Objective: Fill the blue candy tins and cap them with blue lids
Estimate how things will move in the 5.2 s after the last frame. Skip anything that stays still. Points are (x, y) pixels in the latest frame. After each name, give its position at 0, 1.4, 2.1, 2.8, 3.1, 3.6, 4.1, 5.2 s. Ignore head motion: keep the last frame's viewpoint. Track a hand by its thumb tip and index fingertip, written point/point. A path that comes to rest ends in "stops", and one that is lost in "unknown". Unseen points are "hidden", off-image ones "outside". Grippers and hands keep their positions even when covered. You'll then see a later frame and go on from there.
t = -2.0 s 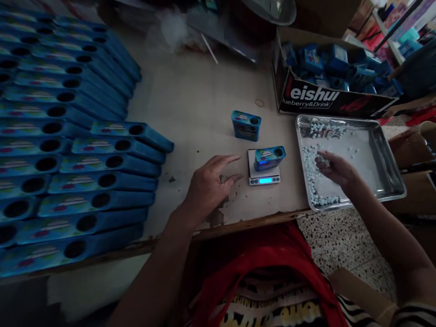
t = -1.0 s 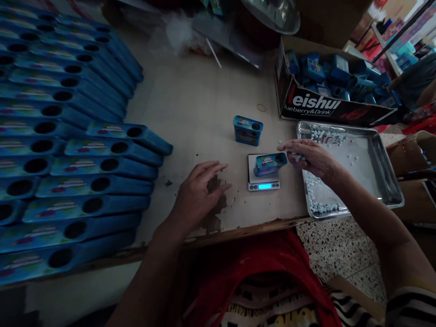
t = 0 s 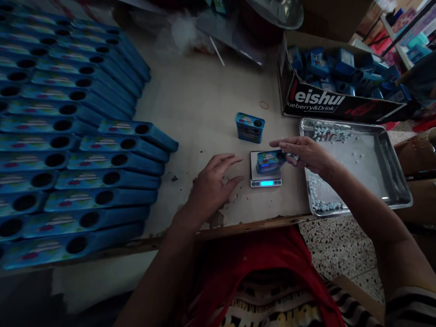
blue candy tin: (270, 161) (270, 161) (277, 158) (279, 157) (208, 105) (143, 115) (161, 128) (136, 118)
blue candy tin: (250, 127) (250, 127) (250, 127) (250, 127) (251, 128) (269, 152) (272, 162) (272, 162)
handful of pale candies: hidden hidden hidden hidden hidden hidden (327, 155) (298, 143)
left hand: (239, 174)/(241, 159) (231, 172)/(233, 155) (275, 166)/(279, 143) (275, 165)/(286, 150) (210, 112)/(212, 88) (162, 109)/(162, 105) (181, 131)/(184, 126) (241, 171)/(245, 148)
right hand: (275, 143)/(271, 146) (294, 135)/(293, 135) (275, 114)/(279, 116) (272, 122)/(268, 120) (261, 130)/(262, 130) (281, 151)/(279, 151) (322, 137)/(323, 145) (282, 154)/(288, 150)

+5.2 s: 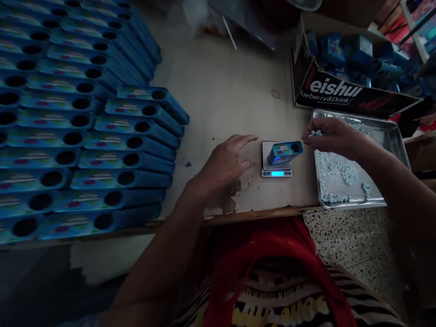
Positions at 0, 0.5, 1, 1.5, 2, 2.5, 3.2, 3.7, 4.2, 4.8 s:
handful of pale candies: (315, 134) (308, 140) (306, 139) (320, 145) (317, 138) (313, 136) (304, 144) (346, 143) hidden hidden
left hand: (254, 160)/(258, 137) (252, 162)/(256, 140) (253, 162)/(258, 140) (258, 163)/(260, 139) (256, 164)/(257, 139) (250, 163)/(251, 140) (250, 170)/(253, 150) (250, 164)/(253, 149) (261, 160)/(260, 137) (282, 163)/(284, 135)
right hand: (298, 144)/(304, 141) (299, 145)/(297, 147) (295, 148)/(296, 144) (317, 150)/(318, 140) (304, 137)/(311, 141) (300, 139)/(302, 143) (291, 150)/(290, 147) (340, 136)/(349, 137) (325, 155)/(326, 153) (309, 143)/(304, 140)

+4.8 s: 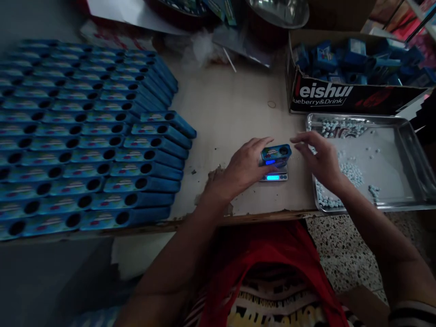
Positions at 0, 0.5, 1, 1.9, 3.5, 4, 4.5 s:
blue candy tin: (275, 156) (247, 119) (217, 115) (164, 110) stops
small digital scale: (275, 172) (275, 172) (275, 172) (272, 161) (270, 75) stops
left hand: (273, 167)/(273, 139) (246, 120)/(248, 106) unknown
right hand: (296, 144)/(291, 142) (318, 137)/(315, 138) (326, 135)/(320, 138) (265, 183)/(261, 177) unknown

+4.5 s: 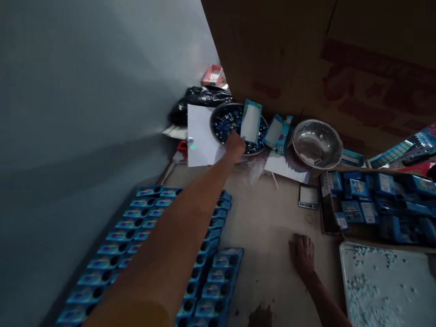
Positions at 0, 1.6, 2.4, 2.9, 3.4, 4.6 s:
steel bowl of blue lids: hidden (189, 161) (147, 234) stops
flat teal and white carton: (251, 121) (295, 215) stops
handful of blue lids: hidden hidden hidden (117, 245) (121, 251) outside
right hand: (291, 241)/(293, 236) (304, 233)/(306, 222) (166, 228)/(175, 218) (109, 269)/(116, 260) (170, 258)/(167, 251) outside

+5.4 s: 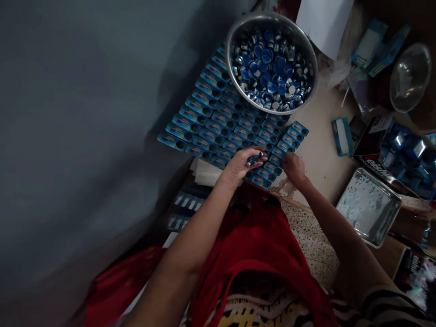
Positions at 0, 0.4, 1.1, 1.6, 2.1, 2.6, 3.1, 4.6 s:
handful of blue lids: (255, 159) (250, 160) (250, 160) (250, 166) (257, 162) (249, 164) (254, 166) (239, 155)
left hand: (260, 152)/(263, 151) (255, 151)/(257, 149) (254, 150)/(257, 151) (256, 155)/(256, 157) (266, 154)/(263, 156) (254, 155)/(256, 156) (262, 152)/(261, 156) (245, 139)/(248, 143)
right hand: (284, 161)/(282, 160) (282, 158)/(282, 154) (282, 169)/(279, 168) (275, 163)/(274, 160) (269, 158)/(266, 153) (274, 174)/(274, 172) (264, 158)/(262, 154) (288, 143)/(285, 142)

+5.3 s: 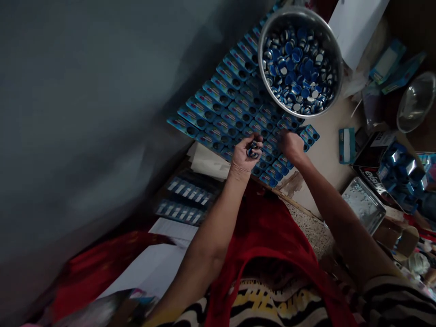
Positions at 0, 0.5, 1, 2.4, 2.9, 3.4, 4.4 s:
handful of blue lids: (253, 149) (256, 144) (249, 148) hidden (246, 155) (243, 157) (237, 161)
left hand: (254, 133)/(256, 133) (256, 129)/(256, 128) (243, 137)/(251, 132) unknown
right hand: (281, 142)/(279, 138) (278, 145)/(277, 141) (277, 148)/(279, 141) (273, 150)/(270, 149) (272, 153)/(272, 146) (266, 158)/(262, 156) (246, 167)/(242, 166)

